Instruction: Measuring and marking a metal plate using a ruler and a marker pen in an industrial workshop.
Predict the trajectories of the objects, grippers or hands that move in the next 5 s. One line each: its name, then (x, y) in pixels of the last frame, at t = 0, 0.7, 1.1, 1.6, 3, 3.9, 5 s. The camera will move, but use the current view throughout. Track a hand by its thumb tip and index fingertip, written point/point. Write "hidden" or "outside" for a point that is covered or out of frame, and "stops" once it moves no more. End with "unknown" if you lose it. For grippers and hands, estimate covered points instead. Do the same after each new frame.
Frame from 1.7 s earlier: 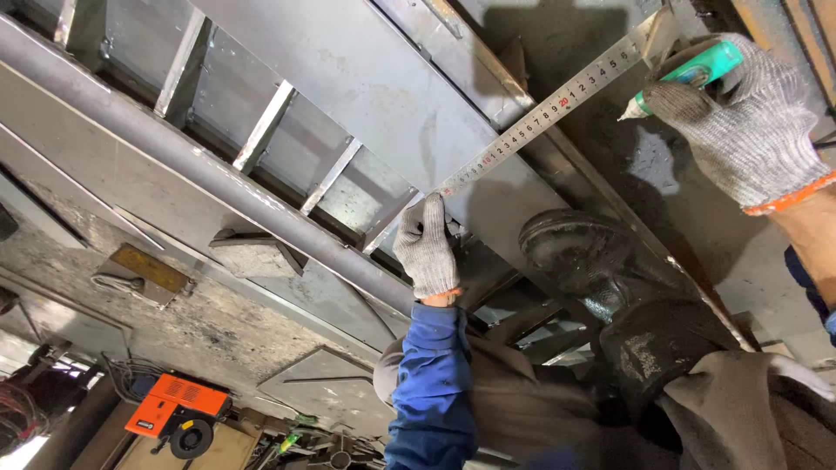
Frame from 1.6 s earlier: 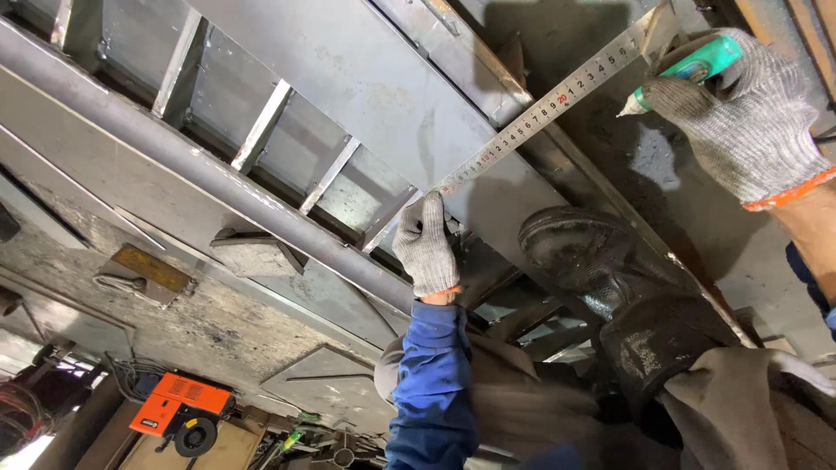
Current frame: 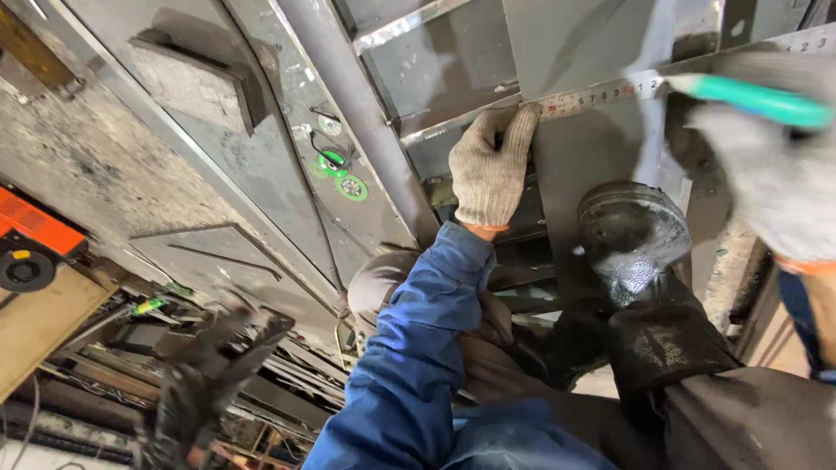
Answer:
steel L-square ruler: (653, 84) (562, 113) (560, 117) (581, 114) (554, 117) (565, 116) (579, 114)
green marker pen: hidden (617, 110) (612, 119) (637, 119) (611, 119) (622, 113) (654, 116)
left hand: (534, 112)/(524, 108) (532, 121)/(525, 114) (534, 127)/(527, 120) stops

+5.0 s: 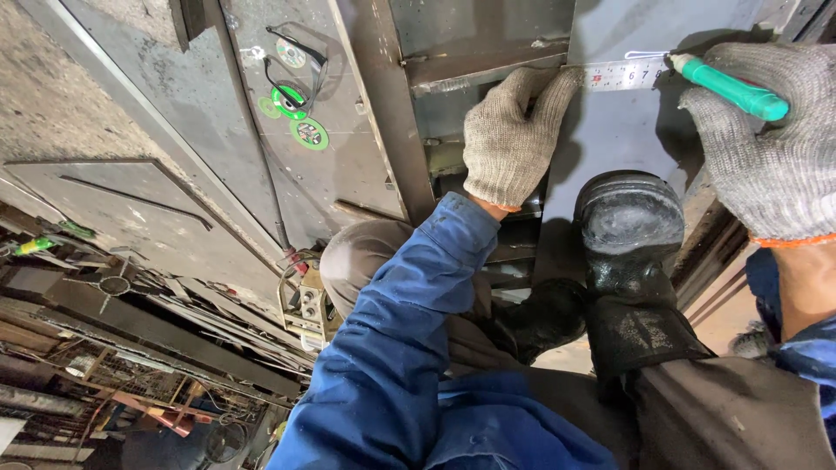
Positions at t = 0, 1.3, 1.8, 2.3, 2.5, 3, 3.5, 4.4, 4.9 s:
steel L-square ruler: (634, 74) (633, 73) (632, 73) (759, 57) (811, 29) (741, 20) (806, 15) (756, 36) (763, 66)
green marker pen: (729, 87) (725, 87) (728, 83) (822, 113) (830, 103) outside outside (831, 63) (800, 103)
left hand: (572, 85)/(560, 76) (572, 83)/(562, 72) (573, 84)/(561, 76) (569, 74)/(557, 66) (567, 61)/(554, 52) (549, 56)/(540, 78) (548, 54)/(542, 73) (567, 71)/(553, 64) (572, 87)/(550, 81)
right hand: (710, 120)/(723, 89) (702, 115)/(705, 86) (702, 107)/(713, 75) (781, 140)/(803, 114) (832, 108)/outside outside outside (821, 86)/(819, 65) unknown

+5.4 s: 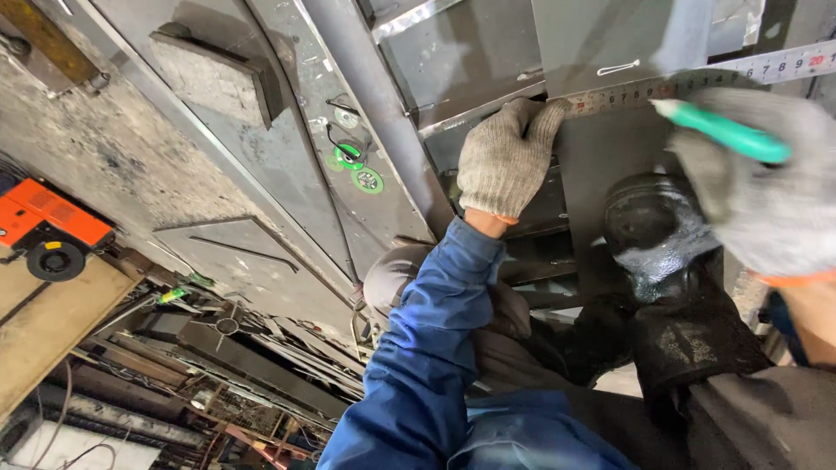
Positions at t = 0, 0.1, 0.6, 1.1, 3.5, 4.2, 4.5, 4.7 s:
steel L-square ruler: (725, 76) (723, 73) (712, 89) (693, 100) outside outside outside outside
green marker pen: (725, 131) (658, 121) (635, 122) (776, 104) outside outside outside outside
left hand: (563, 109)/(543, 119) (563, 109)/(545, 120) (557, 117)/(542, 121) (553, 123)/(536, 126) (440, 91)/(417, 48) (454, 26)/(459, 30) (455, 12)/(463, 22) (454, 4)/(462, 28)
right hand: (671, 130)/(664, 119) (640, 124)/(644, 101) (610, 130)/(622, 109) (768, 114)/(736, 99) outside outside outside outside

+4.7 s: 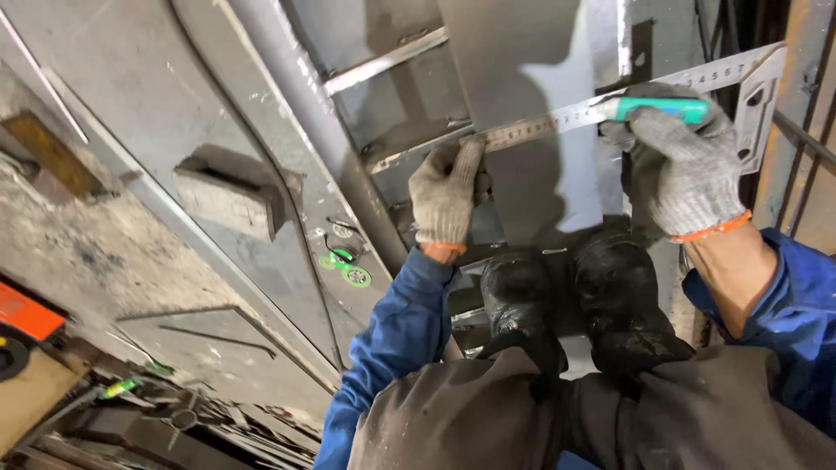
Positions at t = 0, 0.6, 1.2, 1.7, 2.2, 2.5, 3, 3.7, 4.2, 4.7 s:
steel L-square ruler: (594, 112) (627, 105) (623, 101) (599, 113) (594, 118) (594, 123) (618, 121) (521, 151) (528, 149) (605, 136)
green marker pen: (653, 110) (664, 122) (677, 109) (670, 111) (660, 116) (659, 122) (708, 146) (557, 151) (564, 152) (690, 86)
left hand: (479, 140)/(480, 151) (482, 146)/(485, 152) (485, 146)/(488, 155) (489, 143)/(489, 151) (481, 149)/(486, 154) (483, 151)/(485, 155) (487, 154)/(485, 156) (487, 162)/(481, 164) stops
right hand: (644, 117)/(640, 103) (645, 132)/(643, 107) (658, 122)/(649, 106) (662, 136)/(658, 121) (646, 127)/(652, 104) (646, 131)/(654, 108) (684, 149)/(677, 145) (537, 165)/(534, 143) (553, 163)/(556, 143) (643, 458)/(642, 430)

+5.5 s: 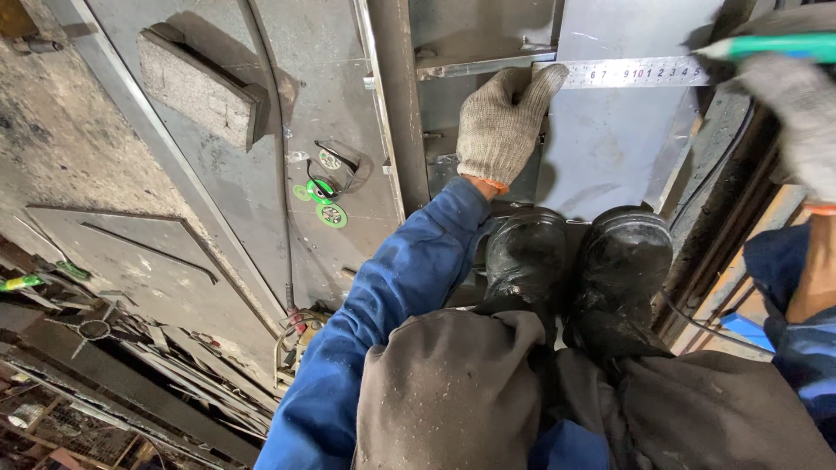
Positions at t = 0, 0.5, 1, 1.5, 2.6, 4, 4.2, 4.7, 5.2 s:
steel L-square ruler: (682, 70) (590, 71) (583, 72) (617, 64) outside (723, 55) (644, 79) (610, 90) (593, 97)
green marker pen: (773, 47) (661, 63) (642, 64) (696, 61) outside outside (738, 74) (666, 67) (651, 72)
left hand: (561, 80)/(541, 80) (558, 77)/(539, 81) (556, 79)/(538, 87) (551, 86)/(535, 81) (528, 58)/(525, 41) (553, 114)/(562, 62) (551, 109)/(555, 62) (534, 120)/(542, 66) (540, 120)/(536, 74)
right hand: (694, 314)/(684, 291) (638, 81)/(638, 56) (620, 84)/(612, 59) (645, 421)/(629, 380) (671, 386)/(657, 350) (800, 92)/(811, 82) (725, 71)/(746, 36) (650, 86)/(658, 59) (634, 94)/(637, 64)

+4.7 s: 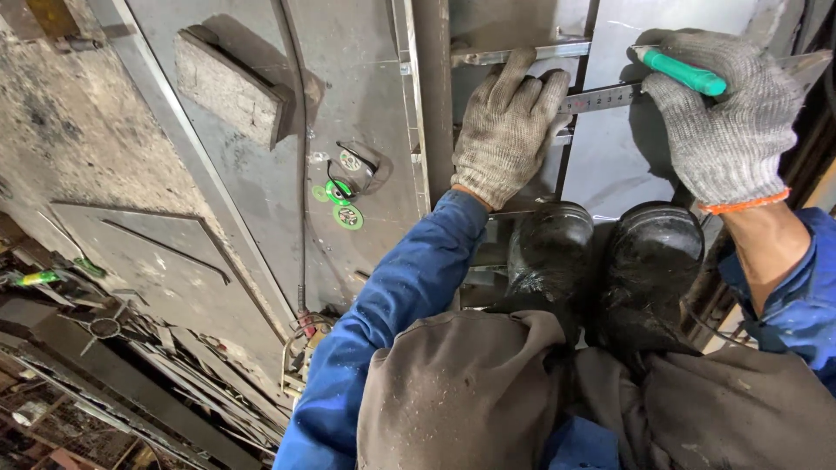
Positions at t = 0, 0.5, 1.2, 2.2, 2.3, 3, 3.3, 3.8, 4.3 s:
steel L-square ruler: (624, 95) (609, 101) (639, 97) (665, 131) (663, 133) (662, 134) (674, 121) outside outside
green marker pen: (679, 70) (665, 75) (700, 66) (742, 65) (738, 68) (733, 69) outside outside hidden
left hand: (551, 123)/(561, 72) (557, 123)/(554, 79) (558, 126)/(553, 84) (571, 142)/(543, 129) (572, 141)/(543, 128) (571, 144)/(541, 129) (576, 135)/(542, 127) (602, 20)/outside (631, 41)/outside
right hand: (664, 89)/(672, 63) (649, 96)/(652, 68) (688, 92)/(684, 70) (721, 88)/(740, 63) (718, 92)/(739, 63) (710, 95)/(730, 65) (829, 105)/outside (690, 370)/(668, 370) (733, 370)/(714, 367)

